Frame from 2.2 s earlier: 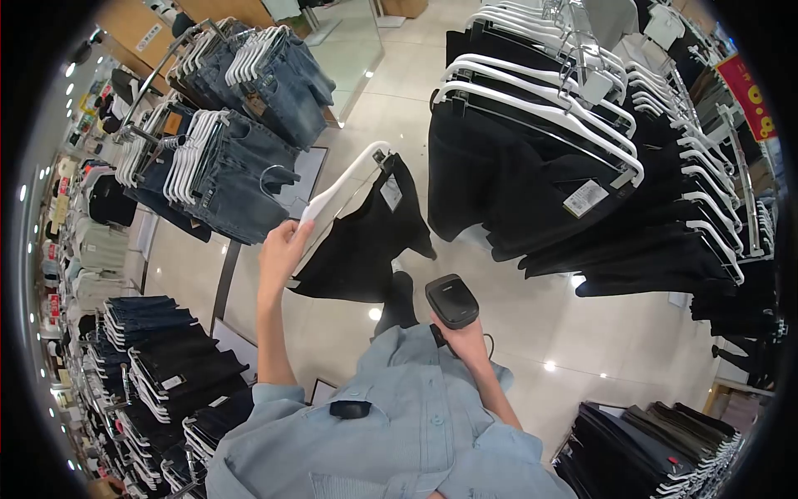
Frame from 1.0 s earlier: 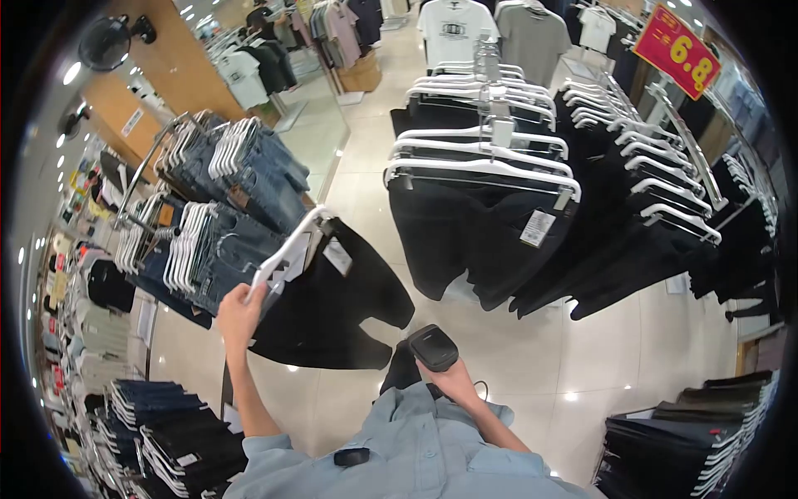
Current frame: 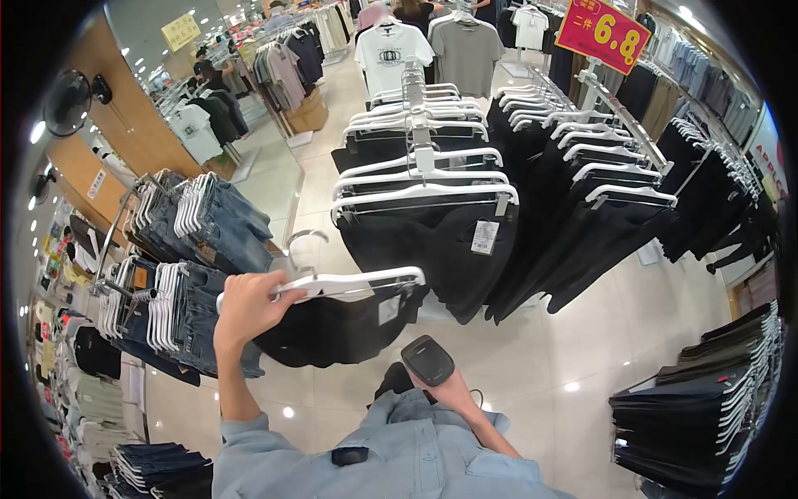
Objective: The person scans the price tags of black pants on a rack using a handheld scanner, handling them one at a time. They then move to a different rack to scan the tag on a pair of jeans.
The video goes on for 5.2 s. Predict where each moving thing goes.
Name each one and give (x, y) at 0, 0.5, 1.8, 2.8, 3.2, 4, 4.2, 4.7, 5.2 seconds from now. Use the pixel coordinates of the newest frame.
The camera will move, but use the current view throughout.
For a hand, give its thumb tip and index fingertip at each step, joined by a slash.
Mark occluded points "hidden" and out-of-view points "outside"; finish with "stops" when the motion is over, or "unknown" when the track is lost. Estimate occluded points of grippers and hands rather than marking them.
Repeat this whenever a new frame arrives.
black handheld barcode scanner: (428, 361) (464, 376) (441, 376) (452, 379) (457, 384) (462, 385) (460, 384) (455, 381) (451, 384)
black shorts on white hanger: (337, 322) (435, 280) (434, 260) stops
left hand: (302, 290)/(281, 289) (413, 244)/(392, 240) (430, 194)/(408, 169) (431, 181)/(409, 157) (427, 174)/(404, 154) (428, 181)/(415, 168) stops
right hand: (411, 375)/(414, 363) (445, 384)/(452, 377) (424, 390)/(429, 377) (435, 392)/(439, 383) (439, 397)/(443, 385) (445, 397)/(452, 386) (444, 397)/(450, 384) (438, 395)/(443, 380) (433, 398)/(439, 385)

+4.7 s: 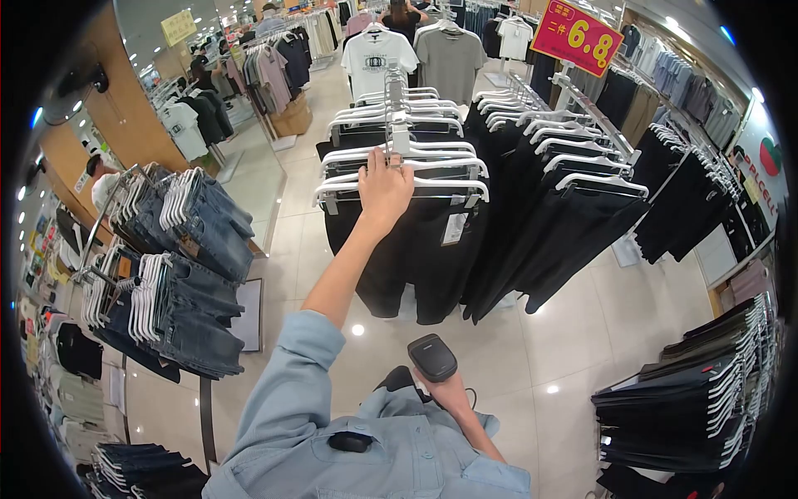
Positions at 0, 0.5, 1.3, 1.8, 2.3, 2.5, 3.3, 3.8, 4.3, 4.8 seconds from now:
black handheld barcode scanner: (431, 358) (427, 361) (396, 358) (392, 334) (443, 290) (452, 299) (460, 312) (419, 334) (448, 351) (489, 384)
right hand: (415, 371)/(420, 357) (411, 375)/(416, 363) (382, 372)/(389, 373) (377, 346)/(382, 351) (425, 292)/(427, 301) (431, 301)/(435, 308) (436, 309)/(442, 318) (401, 338)/(414, 335) (434, 366)/(441, 362) (471, 398)/(477, 381)

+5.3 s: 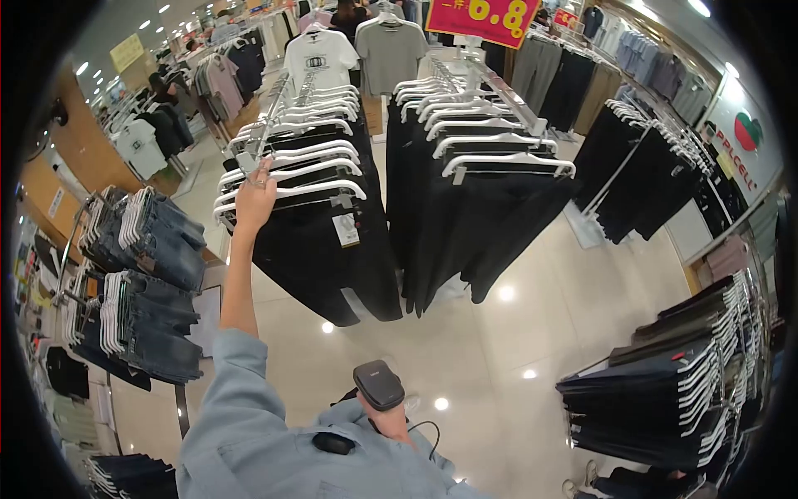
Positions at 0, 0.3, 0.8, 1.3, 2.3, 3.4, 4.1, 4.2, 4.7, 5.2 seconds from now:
black handheld barcode scanner: (379, 384) (392, 376) (379, 340) (374, 324) (379, 303) (376, 294) (379, 295) (380, 296) (396, 295) (380, 280)
left hand: (269, 180)/(268, 160) (268, 180)/(267, 158) (265, 182)/(266, 159) (265, 183)/(262, 170) (265, 184)/(263, 172) (263, 180)/(264, 156) (263, 180)/(263, 163) (263, 180)/(263, 163) (264, 181)/(262, 175) (267, 182)/(263, 163)
right hand: (359, 396)/(364, 384) (371, 384)/(377, 381) (360, 350)/(365, 349) (356, 336)/(362, 337) (360, 315)/(365, 316) (358, 306)/(364, 300) (360, 307)/(366, 302) (361, 305)/(367, 302) (377, 302)/(384, 308) (361, 293)/(368, 295)

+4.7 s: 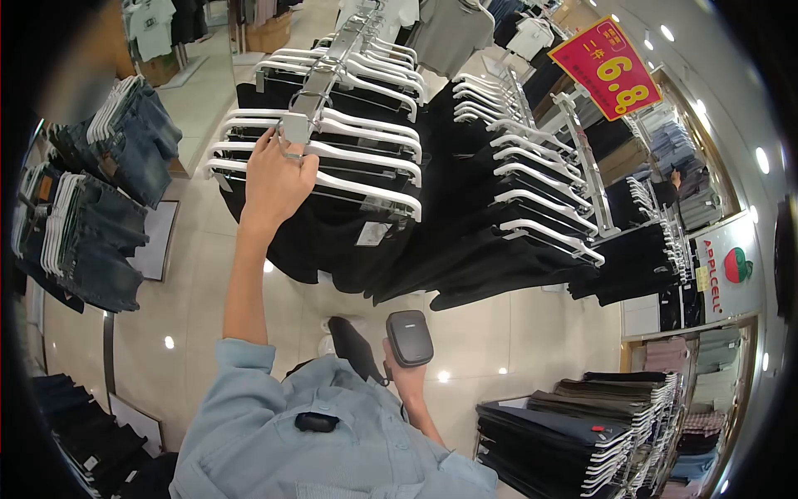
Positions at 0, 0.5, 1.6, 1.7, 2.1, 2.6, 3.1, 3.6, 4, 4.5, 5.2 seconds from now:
black handheld barcode scanner: (409, 338) (393, 312) (352, 253) (353, 253) (352, 267) (348, 257) (304, 300) (239, 313) (190, 310) (169, 313) (177, 314)
black shorts on white hanger: (349, 104) (349, 104) (349, 104) (349, 104) (336, 101) (296, 102) (149, 133) (72, 193) (58, 237) (63, 250) (71, 238)
left hand: (304, 154)/(302, 142) (307, 157)/(309, 124) (313, 64)/(320, 52) (318, 66)/(323, 54) (333, 81)/(316, 80) (293, 73)/(275, 80) (145, 95)/(131, 102) (72, 145)/(62, 144) (50, 193)/(40, 199) (54, 197)/(42, 208) (66, 191)/(54, 193)
right hand: (386, 340)/(391, 347) (368, 320)/(374, 323) (328, 247)/(340, 241) (328, 245)/(342, 240) (325, 257)/(345, 249) (326, 255)/(328, 260) (283, 296)/(285, 300) (219, 315)/(225, 319) (173, 319)/(181, 313) (154, 327)/(161, 306) (159, 326)/(169, 311)

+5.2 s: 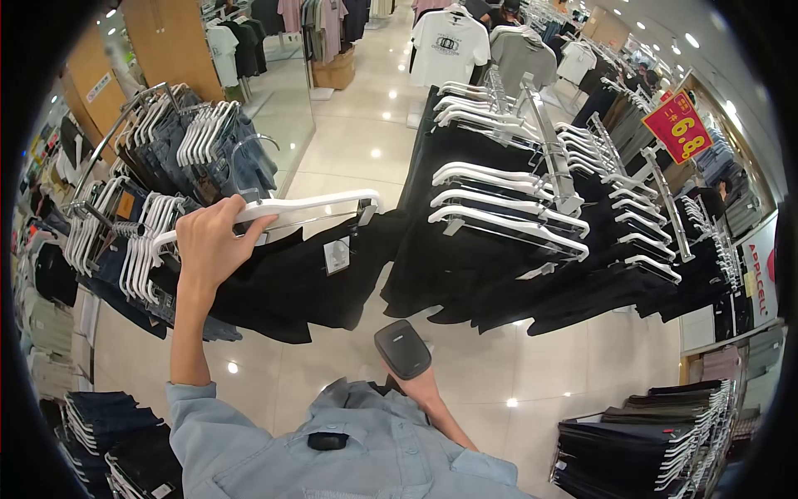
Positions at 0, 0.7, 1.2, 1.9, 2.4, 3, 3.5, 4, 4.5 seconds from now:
black handheld barcode scanner: (403, 349) (406, 350) (404, 355) (427, 374) (423, 373) (414, 372) (414, 377) (411, 366) (394, 367)
black shorts on white hanger: (287, 274) (292, 268) (276, 289) (220, 326) (243, 299) (215, 308) (297, 317) (297, 286) (288, 277)
left hand: (269, 214)/(241, 212) (270, 215)/(243, 212) (246, 226)/(217, 221) (130, 233)/(165, 168) (171, 198)/(207, 168) (184, 202)/(236, 179) (241, 211)/(212, 194) (242, 213)/(211, 200) (242, 213)/(213, 208)
right hand: (380, 363)/(387, 348) (383, 361)/(390, 348) (381, 367)/(388, 354) (399, 384)/(405, 385) (395, 384)/(398, 382) (388, 381)/(393, 381) (385, 379)/(392, 384) (387, 373)/(392, 381) (371, 377)/(377, 367)

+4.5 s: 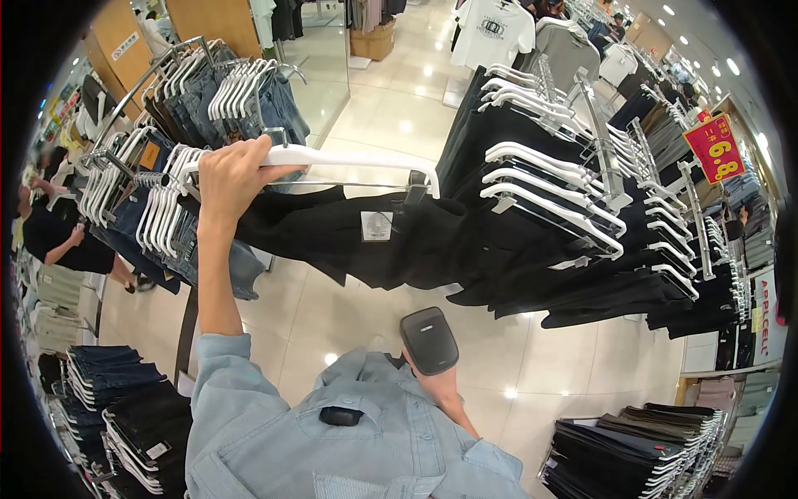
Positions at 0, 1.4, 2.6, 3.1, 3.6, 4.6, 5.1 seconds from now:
black handheld barcode scanner: (429, 341) (415, 342) (477, 296) (478, 289) (459, 288) (446, 310) (440, 319)
black shorts on white hanger: (339, 235) (353, 210) (556, 133) (579, 137) stops
left hand: (291, 162)/(259, 154) (333, 134)/(308, 131) (568, 128)/(554, 114) (572, 130)/(564, 121) (578, 185)/(574, 153) (581, 156)/(605, 124) (596, 191)/(636, 176)
right hand: (404, 349)/(411, 339) (413, 360)/(418, 353) (470, 309)/(471, 310) (471, 299)/(473, 300) (456, 300)/(458, 300) (441, 326)/(446, 324) (435, 337)/(440, 330)

